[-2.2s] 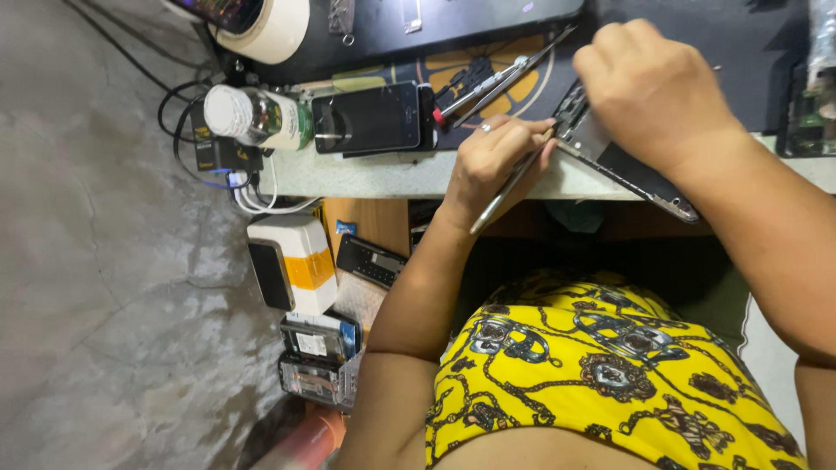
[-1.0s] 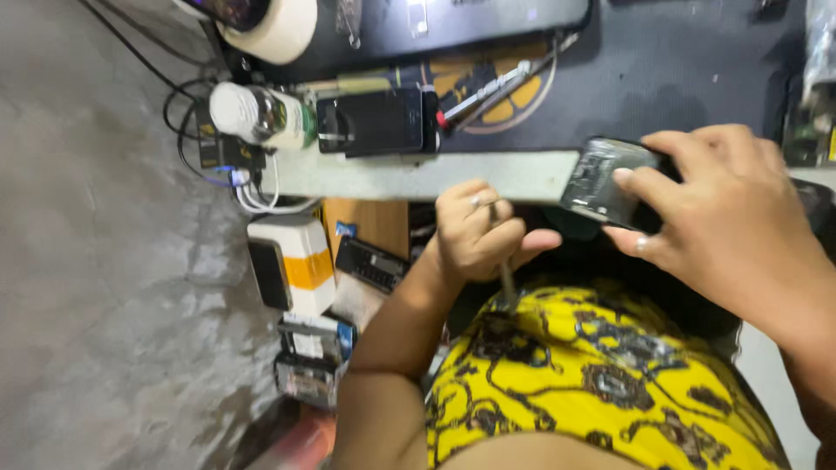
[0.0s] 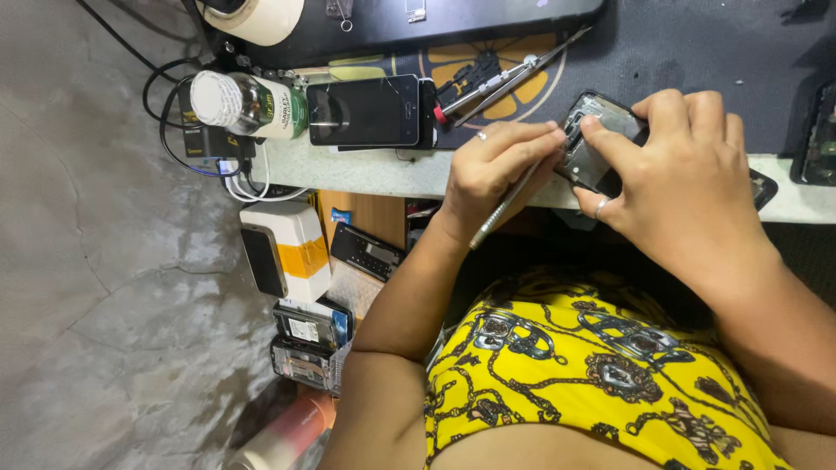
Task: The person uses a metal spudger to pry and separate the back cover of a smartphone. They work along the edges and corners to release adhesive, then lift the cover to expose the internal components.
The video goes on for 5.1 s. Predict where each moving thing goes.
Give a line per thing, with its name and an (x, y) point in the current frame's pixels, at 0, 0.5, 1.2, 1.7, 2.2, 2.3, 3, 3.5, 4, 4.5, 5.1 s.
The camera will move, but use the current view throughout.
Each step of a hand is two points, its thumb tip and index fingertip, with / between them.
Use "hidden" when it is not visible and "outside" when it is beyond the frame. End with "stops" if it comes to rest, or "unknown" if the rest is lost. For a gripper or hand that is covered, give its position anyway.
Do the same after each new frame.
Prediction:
metal spudger: (509, 196) (515, 198) (516, 202) (504, 203) (515, 214) (497, 209) (510, 210) (514, 211) (512, 212) (511, 212) (530, 189)
left hand: (555, 154)/(555, 138) (559, 147)/(557, 134) (556, 143)/(549, 134) (554, 150)/(548, 146) (549, 162)/(540, 156) (548, 159)/(536, 155) (552, 156)/(545, 147) (552, 157)/(548, 148) (551, 158)/(546, 149) (550, 160)/(546, 148) (569, 136)/(568, 122)

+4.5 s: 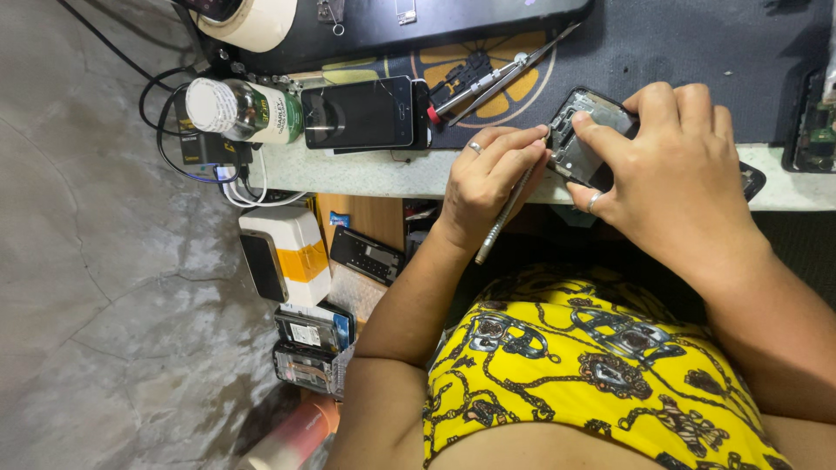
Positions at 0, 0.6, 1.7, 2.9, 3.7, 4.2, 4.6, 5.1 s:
opened black smartphone frame: (650, 158) (651, 159) (631, 146) (641, 128) (623, 124) (624, 125) (621, 130) (619, 133)
metal spudger: (507, 209) (524, 185) (500, 194) (501, 186) (518, 181) (545, 158) (572, 141) (589, 110)
left hand: (544, 155)/(539, 144) (562, 131)/(559, 117) (528, 141)/(523, 134) (552, 143)/(547, 133) (564, 137)/(557, 128) (588, 116)/(592, 96) (620, 92)/(623, 73) (635, 83)/(641, 64)
right hand: (577, 191)/(580, 121) (582, 192)/(580, 122) (583, 196)/(553, 140) (599, 190)/(561, 157) (601, 188)/(571, 177) (606, 191)/(579, 184) (612, 194)/(571, 183) (616, 201)/(590, 194)

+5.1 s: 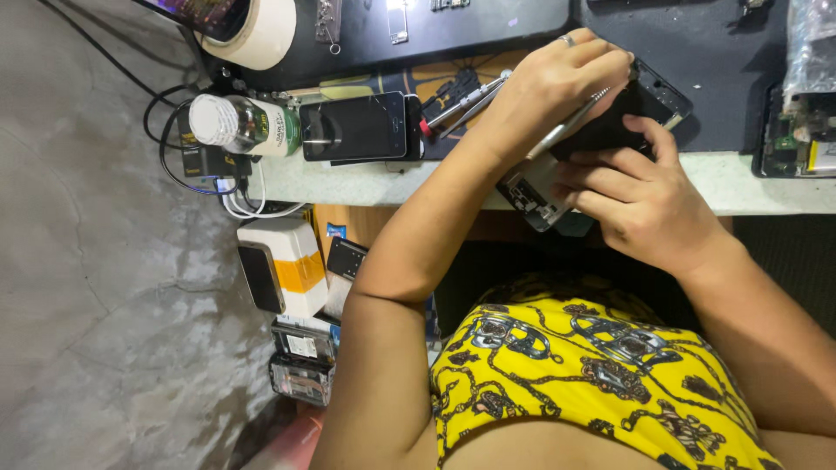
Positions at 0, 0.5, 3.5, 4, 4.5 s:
opened black smartphone frame: (598, 144) (588, 153) (583, 149) (592, 147) (589, 166)
metal spudger: (570, 123) (527, 137) (529, 110) stops
green toothbrush: hidden hidden outside (522, 160) (534, 177)
left hand: (611, 97)/(615, 80) (572, 102)/(569, 91) (551, 12)/outside (547, 178)/(519, 136) (564, 190)/(526, 179)
right hand: (599, 207)/(574, 201) (608, 217)/(576, 211) (592, 194)/(589, 168) (621, 186)/(670, 123) (605, 123)/(639, 68)

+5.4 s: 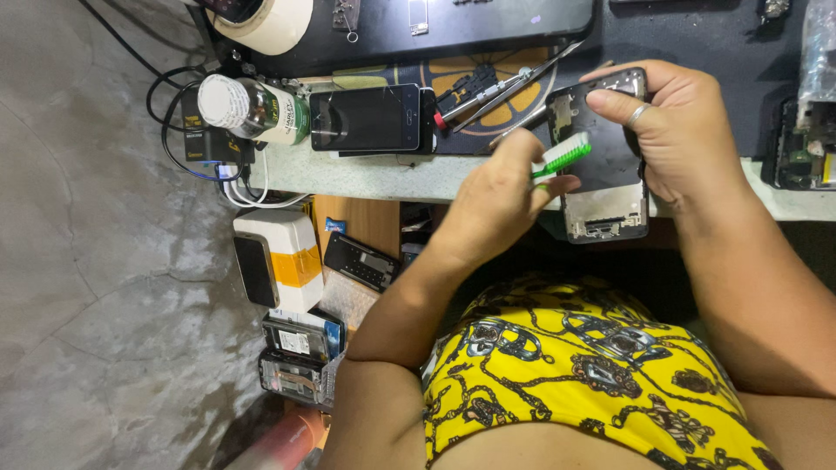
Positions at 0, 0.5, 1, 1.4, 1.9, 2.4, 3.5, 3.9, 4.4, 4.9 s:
green toothbrush: (543, 168) (516, 106) (525, 105) (548, 107) (606, 91) (543, 110) (615, 83) (595, 83) (512, 97) (605, 80)
left hand: (567, 177)/(536, 163) (502, 119)/(522, 67) (511, 103)/(550, 67) (527, 105)/(586, 69) (556, 105)/(606, 71) (543, 105)/(585, 70) (574, 96)/(613, 62) (562, 99)/(595, 66) (501, 106)/(524, 78) (574, 88)/(610, 54)

